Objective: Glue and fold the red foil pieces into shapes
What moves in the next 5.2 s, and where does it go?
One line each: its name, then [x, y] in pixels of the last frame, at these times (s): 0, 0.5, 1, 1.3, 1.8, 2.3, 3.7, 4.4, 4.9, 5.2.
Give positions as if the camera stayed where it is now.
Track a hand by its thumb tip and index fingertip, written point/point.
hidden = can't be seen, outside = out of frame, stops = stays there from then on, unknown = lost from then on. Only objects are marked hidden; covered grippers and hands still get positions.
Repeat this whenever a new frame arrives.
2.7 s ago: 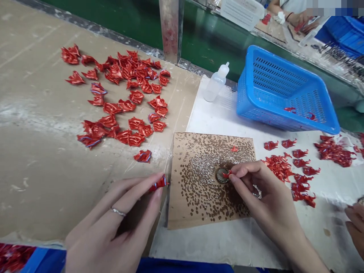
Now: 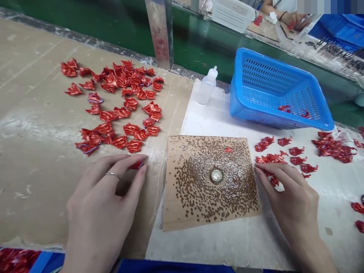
red foil shell piece: [138, 165] [138, 177] [153, 183] [153, 183] [159, 185] [214, 200] [218, 205] [218, 202] [241, 181] [264, 144]
small red piece: hidden [261, 179] [230, 177] [220, 176] [221, 177] [238, 195] [236, 207] [227, 201] hidden hidden
left hand: [143, 165]/[143, 157] [144, 179]/[138, 173] [150, 187]/[154, 179] [152, 189]/[154, 179] [157, 192]/[158, 181] [208, 205]/[215, 202] [212, 210]/[218, 223] [211, 211]/[218, 226] [213, 209]/[219, 210] [177, 200]/[181, 197]
right hand: [258, 169]/[255, 167] [268, 179]/[262, 177] [235, 177]/[232, 174] [226, 175]/[220, 174] [226, 177]/[222, 176] [240, 191]/[242, 190] [241, 207]/[250, 214] [229, 205]/[232, 211] [250, 177]/[257, 178] [266, 146]/[271, 146]

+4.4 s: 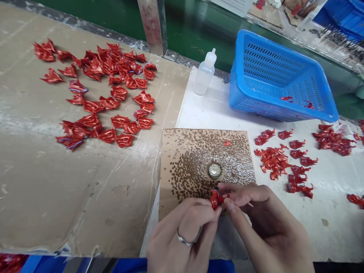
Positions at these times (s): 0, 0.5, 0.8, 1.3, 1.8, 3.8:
red foil shell piece: [216, 199] [240, 176] [264, 137] [265, 132] stops
small red piece: hidden hidden hidden hidden [268, 168] [222, 174]
red foil shell piece: hidden hidden hidden hidden [113, 153] [111, 162]
left hand: [209, 208]/[216, 224] [210, 206]/[217, 208] [171, 198]/[176, 194] [121, 148]/[126, 127] [129, 176]/[134, 164] unknown
right hand: [227, 201]/[230, 208] [249, 172]/[257, 173] [267, 139]/[271, 139] [259, 157]/[253, 157] [271, 171]/[265, 170] [227, 172]/[223, 170]

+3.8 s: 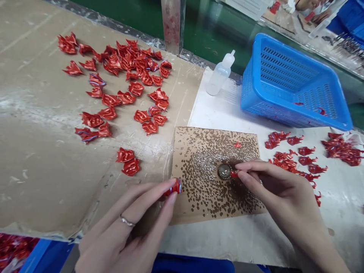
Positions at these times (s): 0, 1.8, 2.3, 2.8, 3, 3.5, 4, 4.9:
red foil shell piece: hidden [230, 202] [277, 136] stops
small red piece: [234, 174] [241, 198] hidden hidden hidden hidden hidden hidden
red foil shell piece: [131, 167] [131, 167] [131, 167] [135, 167] [138, 169] [137, 174] [143, 185] [148, 179]
small red piece: hidden hidden hidden hidden hidden [275, 192] [275, 178] [226, 172]
right hand: [239, 172]/[235, 170] [243, 198]/[250, 200] [285, 145]/[285, 144] [275, 166]/[266, 163] [274, 162]/[266, 164] [281, 202]/[277, 195] [277, 185]/[277, 179] [234, 172]/[225, 171]

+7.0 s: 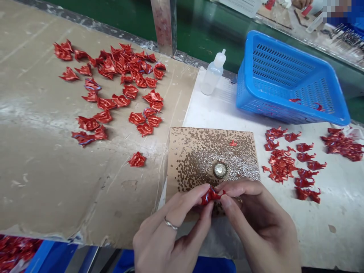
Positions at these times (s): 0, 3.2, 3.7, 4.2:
small red piece: hidden [277, 190] [230, 169] [226, 170]
right hand: [222, 197]/[223, 197] [273, 189]/[266, 182] [234, 168]/[228, 169] [234, 170]/[236, 175]

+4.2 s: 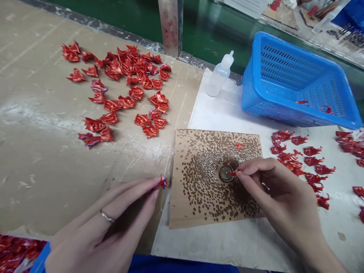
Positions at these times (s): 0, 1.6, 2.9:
small red piece: [233, 174] [235, 196] hidden
right hand: [241, 173]/[243, 179] [238, 201]/[241, 208] [280, 168]/[274, 166]

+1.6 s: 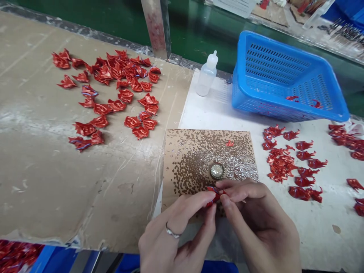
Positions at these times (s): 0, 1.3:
left hand: [204, 204]/[215, 197] [143, 149]/[138, 131]
right hand: [226, 198]/[226, 204] [271, 164]/[266, 162]

